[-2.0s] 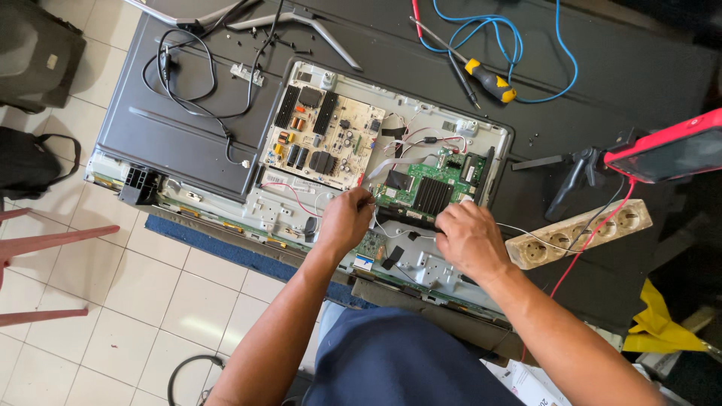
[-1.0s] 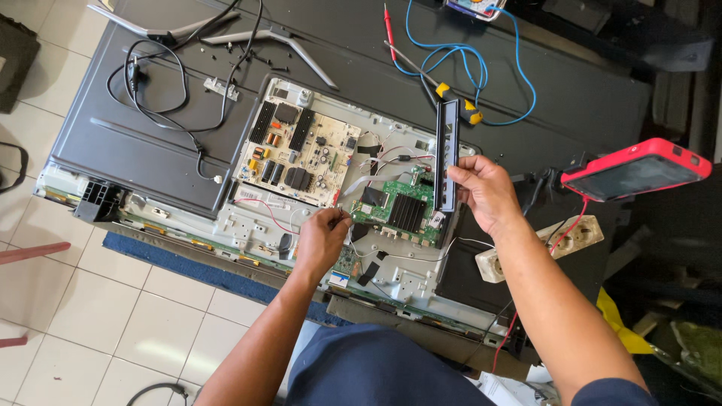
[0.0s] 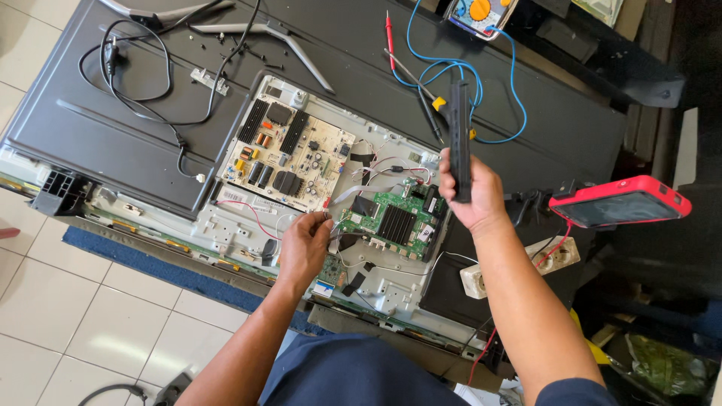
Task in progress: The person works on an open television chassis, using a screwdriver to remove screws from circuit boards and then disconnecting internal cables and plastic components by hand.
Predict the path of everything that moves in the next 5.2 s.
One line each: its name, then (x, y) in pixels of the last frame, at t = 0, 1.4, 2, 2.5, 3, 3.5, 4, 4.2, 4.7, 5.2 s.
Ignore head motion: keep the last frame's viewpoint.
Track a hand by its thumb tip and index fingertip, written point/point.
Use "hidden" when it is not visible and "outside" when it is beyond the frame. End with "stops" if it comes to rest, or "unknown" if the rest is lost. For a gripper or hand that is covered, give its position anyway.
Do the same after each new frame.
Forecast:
black plastic port cover strip: (459, 141) (493, 110) (449, 112) (441, 123) stops
black cable with small plastic module: hidden hidden hidden (337, 241) (335, 231) (345, 213) stops
left hand: (328, 223)/(328, 220) (328, 229)/(329, 225) (324, 235)/(326, 232) (333, 240)/(336, 240) (336, 237)/(333, 225) (333, 213)/(340, 209) (335, 212)/(338, 206) (338, 214)/(338, 207) (332, 217)/(336, 210) (337, 215)/(341, 206)
right hand: (458, 156)/(443, 151) (484, 136)/(467, 123) (460, 139)/(468, 125) (365, 233)/(361, 229) (358, 233)/(355, 219) (358, 224)/(350, 210) (347, 208)/(347, 207) (347, 210)/(348, 204) (349, 212)/(352, 213) (344, 215)/(345, 218)

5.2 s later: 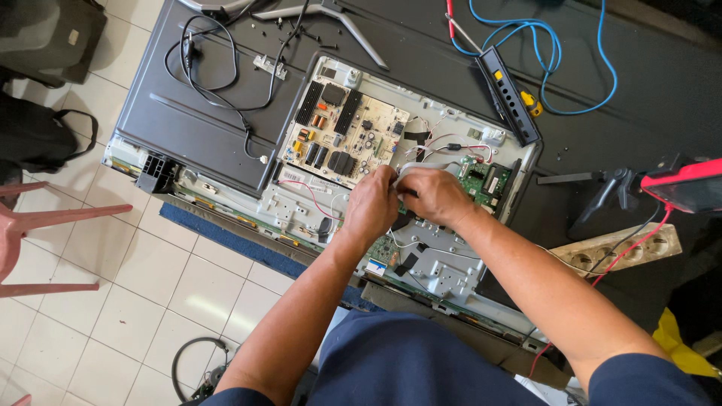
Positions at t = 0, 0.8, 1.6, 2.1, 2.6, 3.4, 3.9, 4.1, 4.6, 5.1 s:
black cable with small plastic module: (396, 189) (398, 185) (394, 186) (391, 187) (394, 186) (389, 184) (386, 182) (385, 185) (341, 243) (351, 246)
left hand: (392, 195)/(396, 186) (394, 192)/(397, 180) (382, 191)/(394, 183) (378, 190)/(388, 180) (377, 190)/(389, 179) (384, 193)/(387, 178) (384, 194)/(385, 178) (380, 189)/(384, 179) (383, 186)/(386, 181) (376, 195)/(383, 189)

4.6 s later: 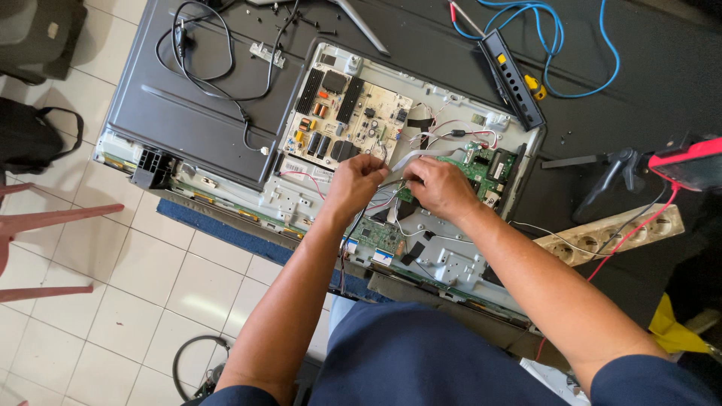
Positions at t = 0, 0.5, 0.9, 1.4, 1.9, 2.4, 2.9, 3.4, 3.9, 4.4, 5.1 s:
black cable with small plastic module: (349, 235) (357, 238) (360, 234) (374, 237) (381, 241) (376, 240) (371, 241) (389, 205) (401, 203) stops
left hand: (390, 175)/(392, 170) (381, 185)/(388, 179) (384, 181)/(382, 169) (379, 179)/(388, 169) (370, 189)/(387, 193) (377, 189)/(389, 199) (392, 196)/(399, 195) (380, 207)/(390, 197) (393, 207)/(395, 174) (387, 201)/(394, 182) (400, 209)/(399, 182)
right hand: (411, 187)/(411, 180) (410, 189)/(408, 184) (390, 200)/(391, 197) (393, 196)/(397, 196) (405, 185)/(402, 185) (404, 189)/(406, 184) (398, 200)/(399, 194) (417, 216)/(417, 214) (417, 209)/(414, 205) (425, 201)/(416, 197) (422, 212)/(416, 207)

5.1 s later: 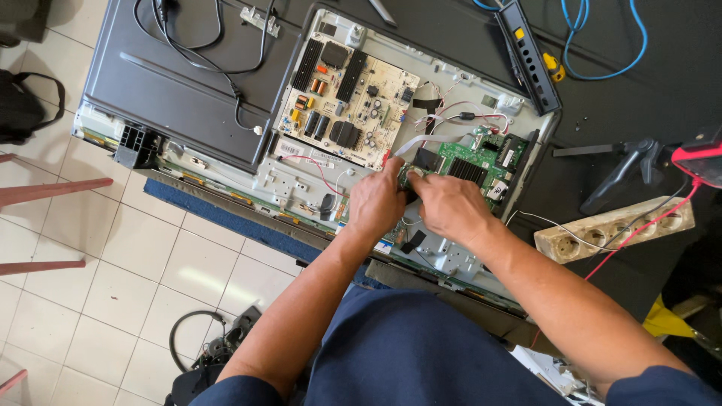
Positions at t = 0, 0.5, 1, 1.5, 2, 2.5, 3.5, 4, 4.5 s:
left hand: (401, 196)/(401, 168) (403, 202)/(398, 173) (405, 202)/(403, 190) (405, 189)/(401, 186) (390, 178)/(388, 180) (393, 178)/(392, 182) (394, 186)/(392, 195) (398, 185)/(393, 191) (398, 170)/(393, 180)
right hand: (425, 201)/(418, 195) (429, 200)/(427, 203) (410, 200)/(410, 191) (418, 191)/(408, 172) (426, 192)/(412, 166) (423, 201)/(415, 165) (411, 181)/(408, 177) (409, 180)/(407, 174) (413, 172)/(408, 165)

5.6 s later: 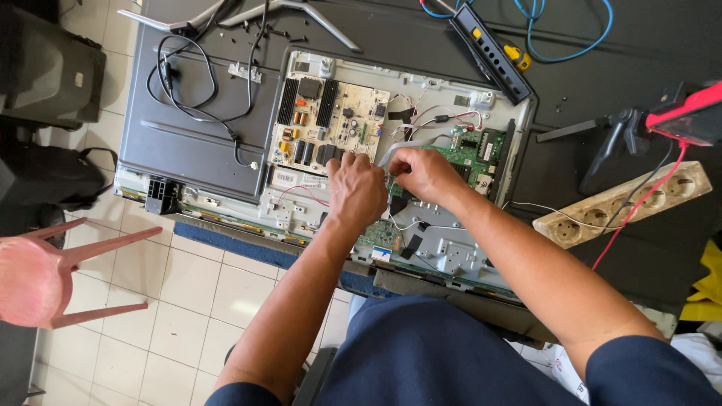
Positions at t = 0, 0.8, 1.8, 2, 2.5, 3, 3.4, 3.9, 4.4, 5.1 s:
black cable with small plastic module: hidden (343, 270) (351, 271) (352, 270) (360, 271) (360, 266) hidden hidden hidden (334, 236)
left hand: (373, 181)/(377, 185) (382, 175)/(374, 179) (379, 180)/(380, 182) (380, 180)/(379, 183) (382, 184)/(380, 183) (383, 179)/(383, 181) (381, 191)/(381, 188) (386, 193)/(390, 185) (392, 183)/(395, 178) (436, 173)/(410, 140)
right hand: (397, 182)/(390, 175) (393, 178)/(390, 176) (396, 177)/(389, 175) (397, 178)/(389, 175) (402, 176)/(390, 176) (403, 178)/(391, 178) (431, 185)/(418, 179) (472, 170)/(464, 162) (419, 127)/(423, 133) (429, 135)/(434, 133)

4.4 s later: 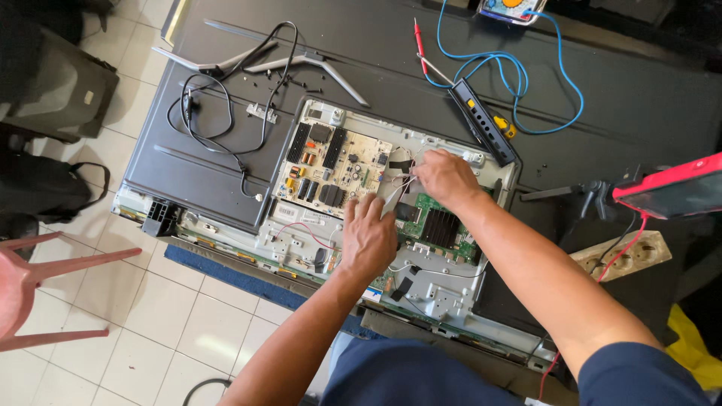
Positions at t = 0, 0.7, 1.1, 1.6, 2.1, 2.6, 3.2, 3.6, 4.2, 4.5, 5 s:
black cable with small plastic module: hidden (333, 271) (333, 271) (333, 271) (317, 307) (307, 349) (367, 347) (377, 335) (430, 345) (502, 387) (502, 387)
cream power strip: (604, 259) (604, 259) (604, 259) (604, 259) (604, 259) (604, 259) (604, 259) (592, 260) (591, 289) stops
red-cased phone on mini tripod: (675, 189) (675, 189) (675, 189) (675, 189) (675, 189) (675, 189) (675, 189) (675, 189) (675, 189) (690, 180) (666, 157)
left hand: (390, 225)/(393, 221) (431, 220)/(409, 188) (439, 239)/(411, 195) (297, 310)/(291, 291) (320, 315)/(315, 320) (338, 336)/(332, 338) (384, 368)/(390, 347) (372, 337)/(373, 327) (405, 330)/(404, 322) (448, 309)/(446, 291) (463, 323)/(460, 311)
right hand: (417, 176)/(420, 182) (425, 184)/(430, 183) (417, 202)/(428, 177) (441, 363)/(436, 375) (418, 385)/(419, 383) (338, 389)/(349, 351) (503, 361)/(508, 350) (528, 295)/(544, 287) (638, 242)/(670, 230) (627, 214)/(662, 184) (586, 194)/(593, 177)

